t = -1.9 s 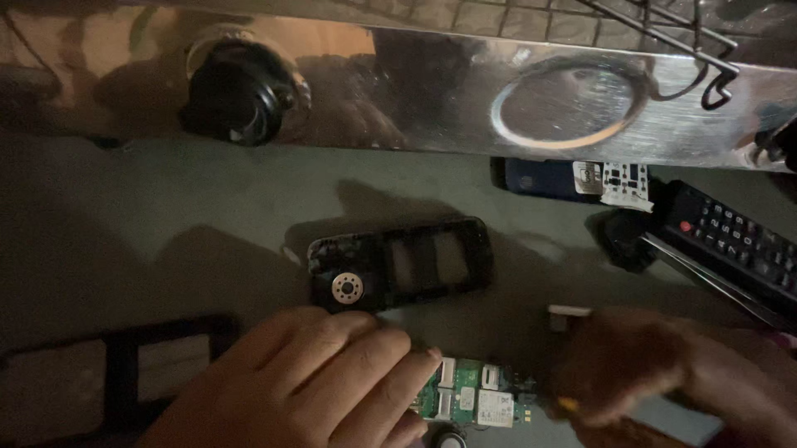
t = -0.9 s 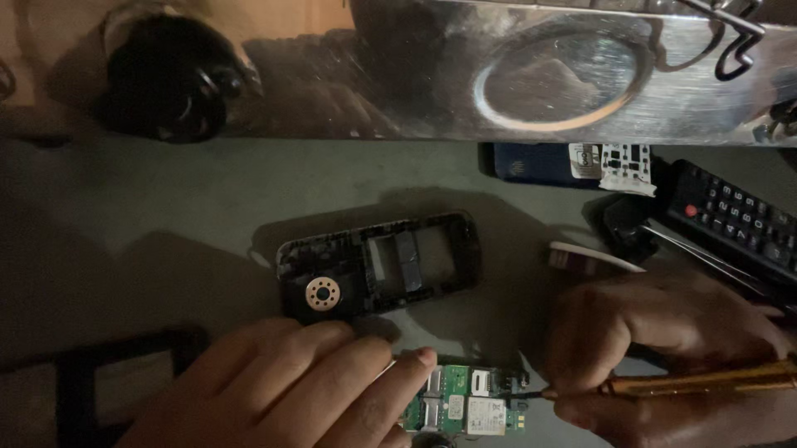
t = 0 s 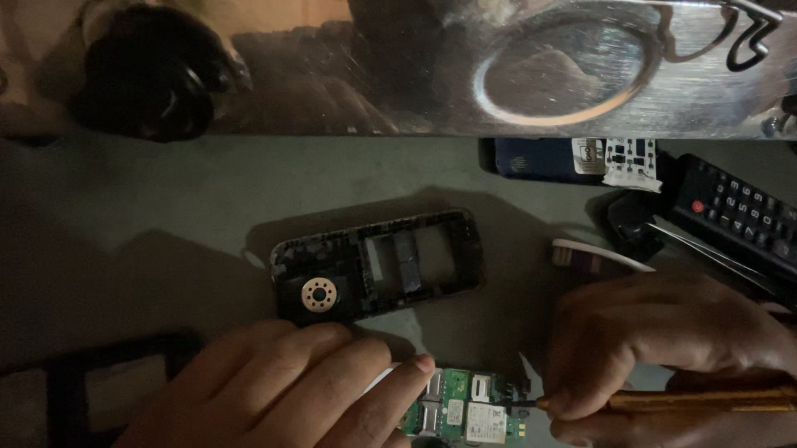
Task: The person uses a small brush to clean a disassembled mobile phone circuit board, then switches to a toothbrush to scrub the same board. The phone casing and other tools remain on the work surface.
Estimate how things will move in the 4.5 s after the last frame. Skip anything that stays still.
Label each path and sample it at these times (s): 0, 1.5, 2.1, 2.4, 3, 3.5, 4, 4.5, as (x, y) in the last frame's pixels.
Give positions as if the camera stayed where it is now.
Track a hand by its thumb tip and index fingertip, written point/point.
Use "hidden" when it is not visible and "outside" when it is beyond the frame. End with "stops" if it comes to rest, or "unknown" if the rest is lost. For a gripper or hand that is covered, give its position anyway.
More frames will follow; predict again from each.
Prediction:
orange precision screwdriver: (660, 401) (660, 403) (663, 417) (662, 415) (656, 389) (660, 385) (665, 389) (665, 393)
right hand: (570, 433)/(575, 418) (598, 436)/(576, 419) (628, 432)/(588, 440) (608, 441)/(580, 435) (583, 438)/(573, 422) (586, 422)/(582, 414) (583, 434)/(588, 421) (585, 437)/(597, 427)

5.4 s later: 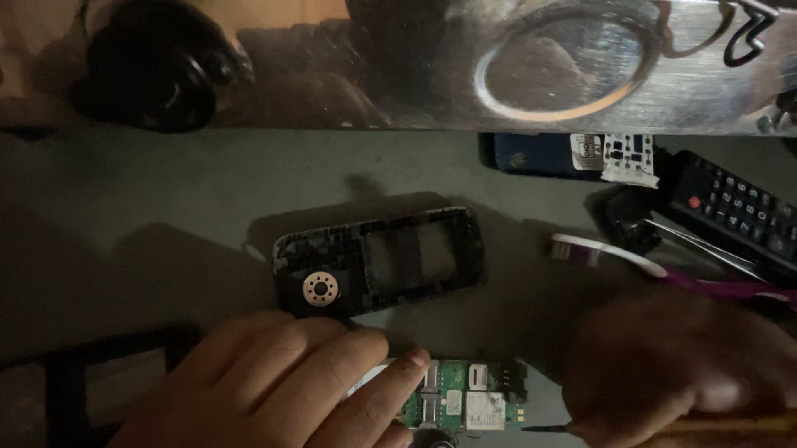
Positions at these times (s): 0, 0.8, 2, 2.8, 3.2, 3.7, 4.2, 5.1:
green phone circuit board: (443, 395) (433, 390) (437, 380) stops
orange precision screwdriver: (673, 426) (577, 436) (664, 423) (671, 426) (665, 422) (669, 424) (668, 424) (661, 420)
left hand: (404, 435)/(407, 359) (408, 440)/(387, 356) (410, 441)/(386, 359) (408, 436)/(386, 359) (408, 440)/(393, 360) stops
right hand: outside/(601, 445) (608, 424)/(595, 412) (602, 417)/(595, 408) (595, 416)/(598, 408) (599, 419)/(601, 411) (591, 420)/(600, 415) (593, 425)/(606, 417) (586, 419)/(608, 416)

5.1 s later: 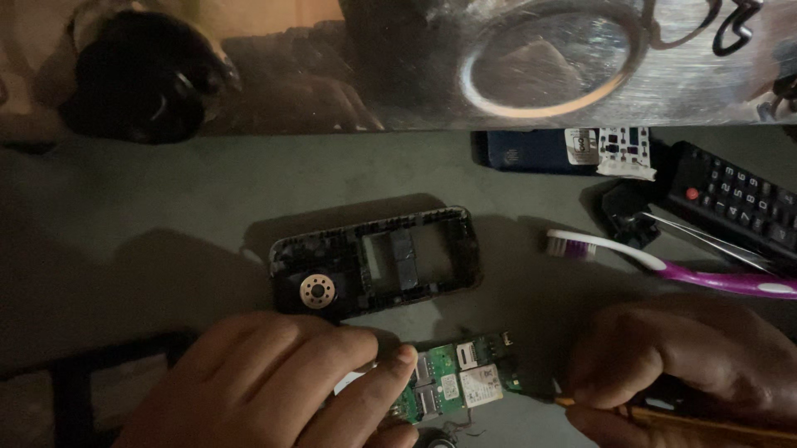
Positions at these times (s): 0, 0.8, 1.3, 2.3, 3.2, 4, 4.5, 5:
orange precision screwdriver: (666, 422) (669, 423) (673, 424) (674, 426) (679, 423) (684, 422) stops
right hand: (590, 421)/(612, 418) (591, 426)/(615, 424) (585, 412)/(617, 414) (582, 416)/(616, 407) (613, 422)/(618, 407) (615, 426)/(613, 404) (606, 426)/(623, 416) (597, 422)/(620, 415)

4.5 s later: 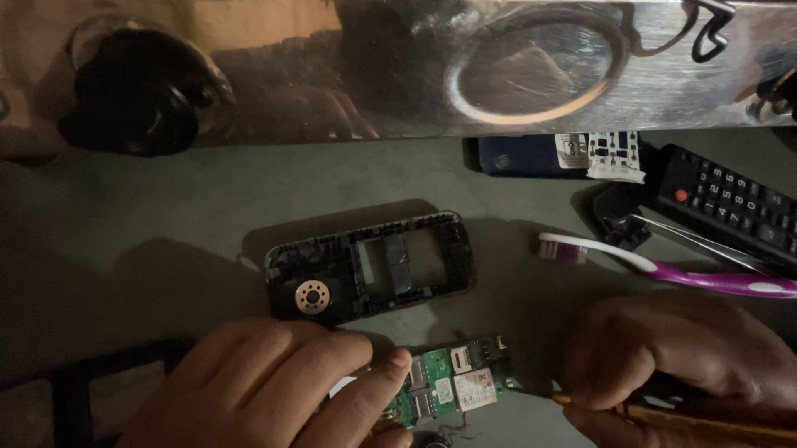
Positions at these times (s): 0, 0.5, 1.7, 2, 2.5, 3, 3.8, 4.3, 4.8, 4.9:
orange precision screwdriver: (663, 418) (664, 419) (662, 413) (666, 417) (661, 411) (654, 404) (639, 425) (541, 393) (541, 386) (634, 415)
right hand: (589, 420)/(605, 410) (580, 417)/(601, 409) (575, 407)/(601, 403) (579, 413)/(605, 408) (567, 399)/(590, 394) (568, 399)/(576, 388) (609, 388)/(573, 371) (556, 430)/(564, 396) (568, 395)/(575, 376) (571, 391)/(575, 363)

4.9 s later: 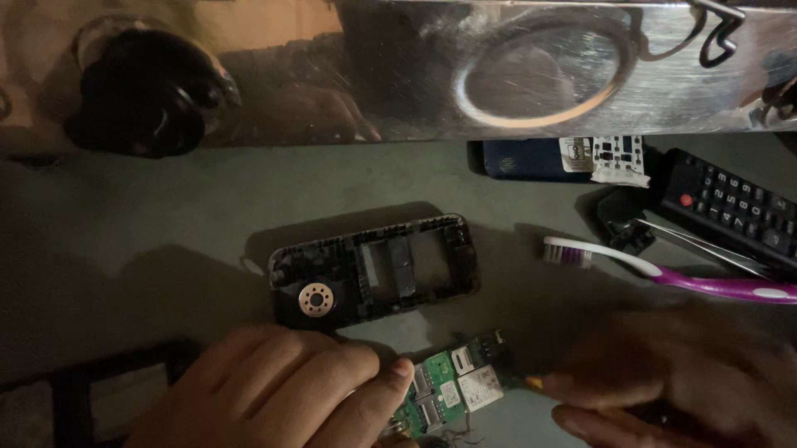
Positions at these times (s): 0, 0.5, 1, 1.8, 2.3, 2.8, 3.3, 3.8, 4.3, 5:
green phone circuit board: (437, 392) (438, 395) (437, 394) (435, 384) (430, 396) (459, 412) (450, 422) (440, 429) (442, 434) (417, 416)
orange precision screwdriver: (635, 421) (647, 399) (656, 352) (654, 350) (656, 359) (627, 404) (611, 427) (529, 417) (571, 368) (608, 383)
left hand: (399, 429)/(389, 371) (401, 442)/(393, 374) (392, 422)/(389, 363) (405, 443)/(392, 362) outside/(400, 354) (396, 428)/(408, 381) (424, 433)/(433, 367) outside/(438, 406) outside/(424, 404) outside/(416, 371)
right hand: (573, 397)/(576, 369) (586, 405)/(582, 379) (604, 381)/(584, 346) (605, 381)/(589, 340) (614, 392)/(583, 353) (554, 398)/(555, 375) (578, 425)/(559, 405) (544, 414)/(527, 409) (584, 417)/(527, 391) (575, 373)/(552, 411)

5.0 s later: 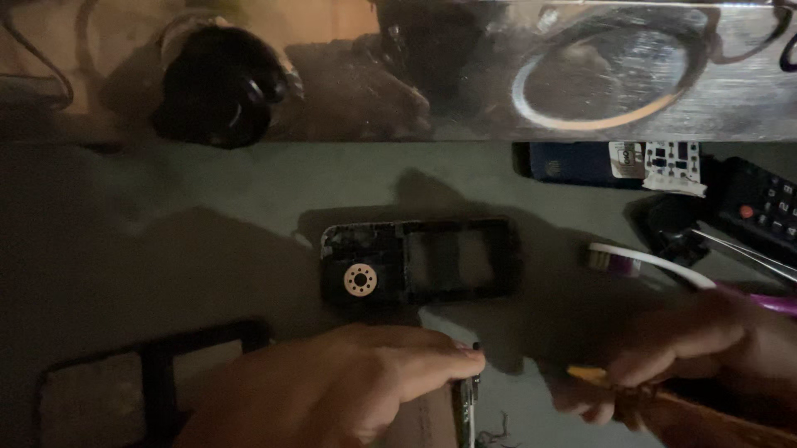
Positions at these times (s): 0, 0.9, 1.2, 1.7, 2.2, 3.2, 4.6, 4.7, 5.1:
green phone circuit board: (463, 407) (470, 399) (466, 398) (472, 396) (473, 400) (474, 396) (471, 394) (474, 394) (462, 402)
orange precision screwdriver: (660, 397) (638, 421) (636, 419) (636, 422) (637, 426) (635, 425) (634, 423) (635, 420) (636, 415)
left hand: (436, 440)/(460, 364) (442, 436)/(459, 361) (441, 423)/(455, 359) (462, 420)/(457, 353) (457, 414)/(465, 361) (448, 433)/(466, 365) (447, 410)/(454, 353) (452, 422)/(468, 355) (458, 409)/(448, 346)
right hand: (622, 383)/(594, 421) (575, 392)/(545, 408) (586, 390)/(564, 411) (575, 394)/(542, 406) (585, 414)/(590, 427) (583, 409)/(586, 430) (571, 403)/(581, 421) (573, 410)/(601, 437) (582, 397)/(598, 415)

